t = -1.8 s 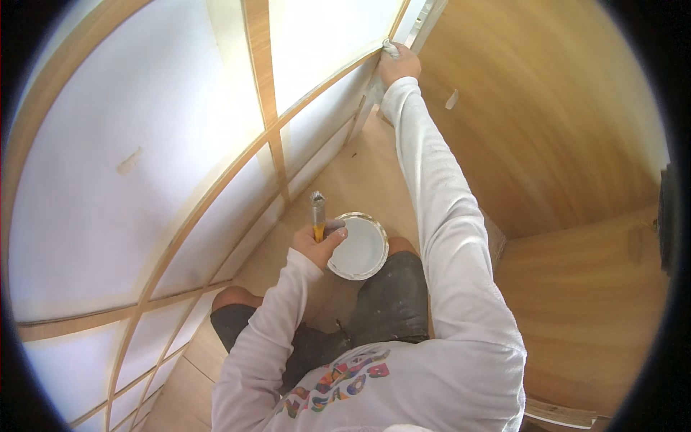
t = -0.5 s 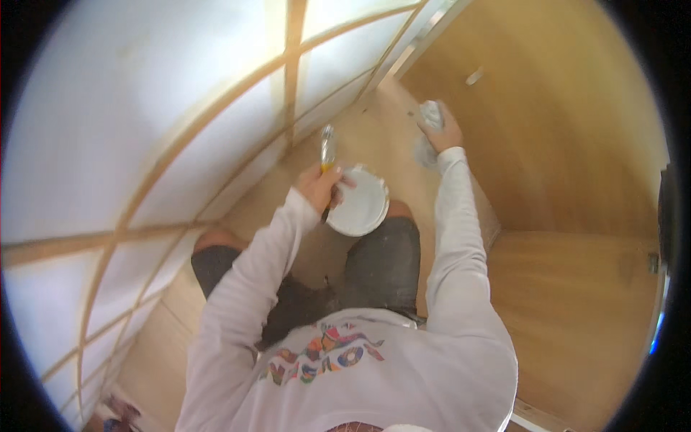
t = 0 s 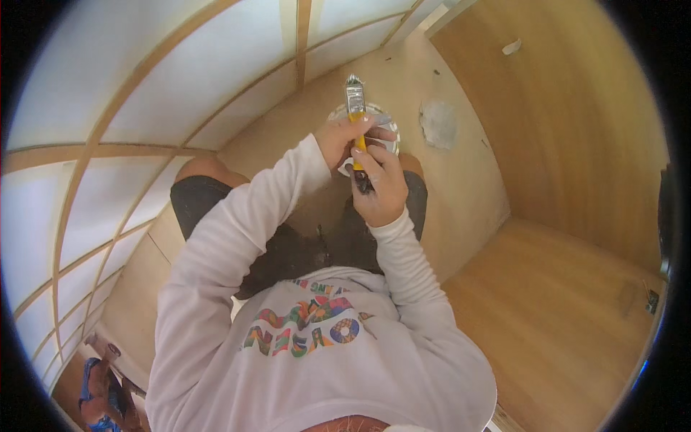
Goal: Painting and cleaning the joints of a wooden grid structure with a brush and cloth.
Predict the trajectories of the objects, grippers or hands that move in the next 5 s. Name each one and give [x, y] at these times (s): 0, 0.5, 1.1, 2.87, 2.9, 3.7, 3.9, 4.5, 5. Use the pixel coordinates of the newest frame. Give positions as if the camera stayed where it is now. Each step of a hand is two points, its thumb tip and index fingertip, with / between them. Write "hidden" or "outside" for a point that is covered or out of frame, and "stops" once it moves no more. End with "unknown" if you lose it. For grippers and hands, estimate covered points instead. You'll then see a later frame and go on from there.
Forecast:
yellow-handled paintbrush: [357, 130] [397, 131] [364, 131] [508, 89] [527, 77] hidden hidden hidden hidden
left hand: [366, 113]/[385, 121] [334, 112]/[340, 116] [311, 80]/[318, 78] [326, 108]/[323, 96] [330, 108]/[327, 95] [345, 136]/[340, 119] [347, 142]/[343, 121] unknown
right hand: [357, 167]/[358, 149] [399, 134]/[404, 124] [359, 134]/[365, 125] [505, 110]/[513, 102] [527, 95]/[537, 90] unknown

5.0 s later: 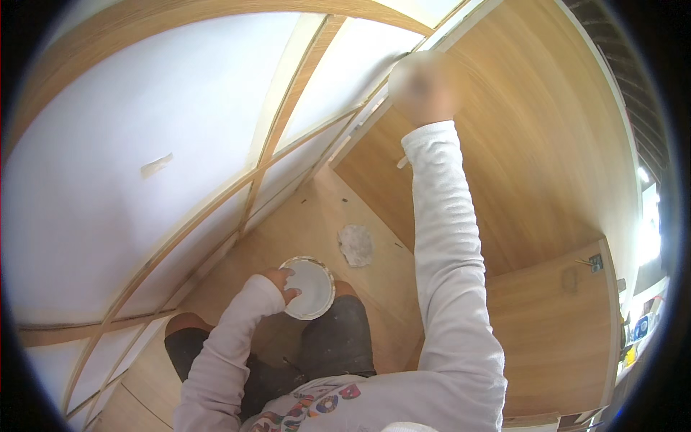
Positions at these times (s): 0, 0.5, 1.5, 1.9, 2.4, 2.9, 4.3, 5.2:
yellow-handled paintbrush: [416, 73] [429, 64] [406, 71] [418, 62] [381, 159] [306, 275] [307, 277] [354, 265]
left hand: [297, 294]/[289, 273] [297, 294]/[290, 274] [299, 293]/[292, 275] [300, 295]/[293, 276] [294, 287]/[284, 278] [267, 275]/[253, 254] [268, 278]/[257, 256] [269, 279]/[256, 261]
right hand: [413, 73]/[415, 64] [420, 64]/[427, 56] [398, 82]/[399, 74] [409, 69]/[413, 60] [377, 163]/[381, 156] [305, 279]/[303, 272] [310, 280]/[304, 274] [365, 265]/[359, 264]

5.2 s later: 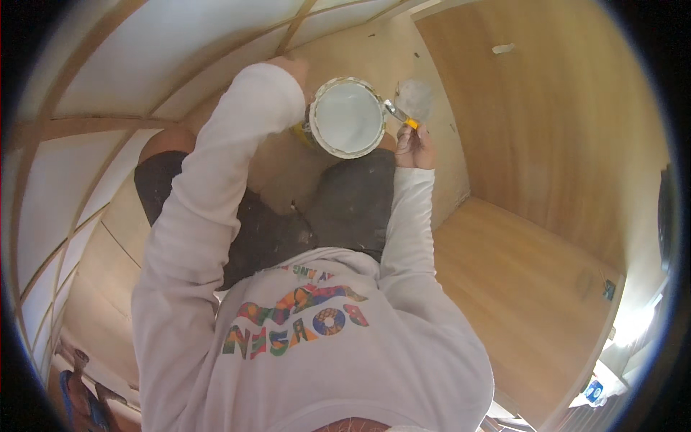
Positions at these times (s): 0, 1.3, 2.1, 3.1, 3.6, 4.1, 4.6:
yellow-handled paintbrush: [408, 121] [432, 112] [549, 3] hidden hidden outside outside
left hand: [305, 94]/[294, 70] [303, 103]/[291, 88] [311, 108]/[299, 97] [320, 113]/[312, 96] stops
right hand: [421, 126]/[415, 122] [442, 117]/[443, 114] outside/[551, 1] unknown

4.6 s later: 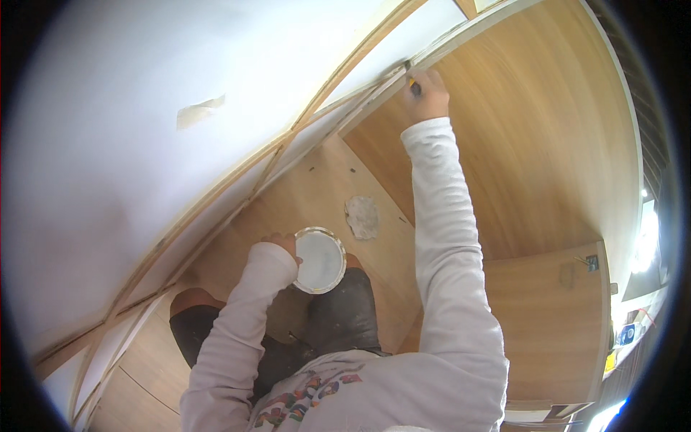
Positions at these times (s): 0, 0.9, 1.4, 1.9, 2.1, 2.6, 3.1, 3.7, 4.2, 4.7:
yellow-handled paintbrush: [411, 79] [402, 91] [400, 92] [444, 57] [462, 82] [317, 260] [338, 254] [325, 228] [275, 264] [311, 267]
left hand: [297, 260]/[287, 247] [297, 262]/[287, 248] [296, 263]/[286, 248] [295, 262]/[287, 250] [302, 261]/[293, 248] [306, 241]/[311, 247] [346, 248]/[340, 255] [340, 247]/[329, 243] [288, 274]/[275, 263] [324, 268]/[310, 263]
right hand: [410, 83]/[408, 73] [401, 95]/[400, 85] [398, 98]/[396, 86] [438, 62]/[439, 51] [449, 82]/[453, 77] [321, 284]/[327, 275] [399, 281]/[401, 278] [405, 235]/[403, 228] [360, 229]/[360, 216] [347, 213]/[347, 207]

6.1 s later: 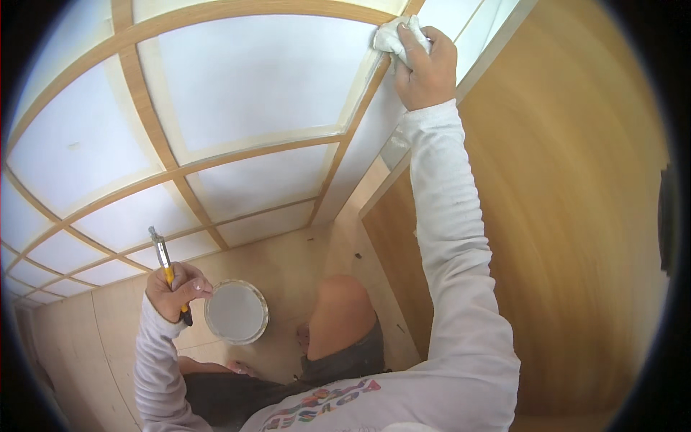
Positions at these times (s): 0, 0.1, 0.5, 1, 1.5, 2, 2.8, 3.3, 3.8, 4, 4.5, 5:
white cloth rag: [395, 38] [396, 42] [385, 77] [406, 67] [391, 91] [388, 107] [393, 101] [381, 119] [372, 136] [369, 143] [364, 158] [366, 217]
right hand: [405, 54]/[401, 27] [404, 58]/[396, 32] [402, 94]/[378, 68] [411, 54]/[410, 39] [400, 42]/[419, 40] [392, 58]/[406, 65] [396, 55]/[406, 63] [380, 72]/[392, 79] [371, 93]/[381, 100] [366, 103]/[375, 110] [359, 120]/[367, 127] [351, 185]/[360, 177]

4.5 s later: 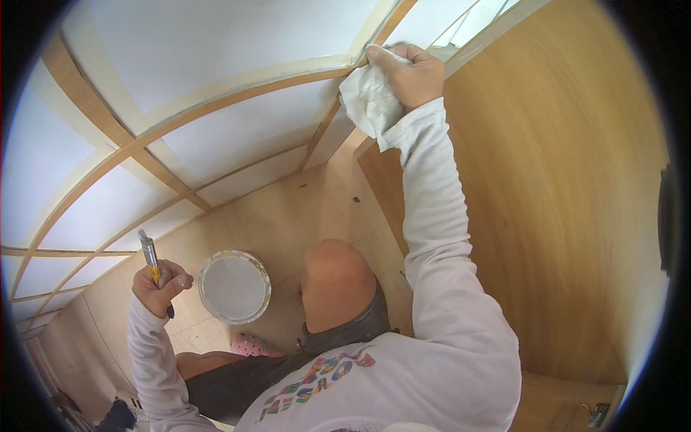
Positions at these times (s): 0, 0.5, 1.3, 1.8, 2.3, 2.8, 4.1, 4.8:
yellow-handled paintbrush: [155, 272] [158, 275] [216, 242] [242, 277] [251, 269] [257, 265] [188, 101] [168, 96]
white cloth rag: [371, 96] [368, 160] [329, 224] [299, 274] stops
left hand: [184, 278]/[163, 288] [186, 281]/[177, 288] [188, 234]/[234, 194] [173, 302]/[152, 279] [167, 314]/[146, 294] [170, 308]/[149, 288] [201, 291]/[176, 266] unknown
right hand: [373, 52]/[380, 60] [353, 126]/[362, 117] [250, 283]/[238, 236] [249, 277]/[240, 271] [255, 270]/[247, 267] [266, 269]/[260, 254] [188, 108]/[207, 65] [165, 98]/[172, 55]

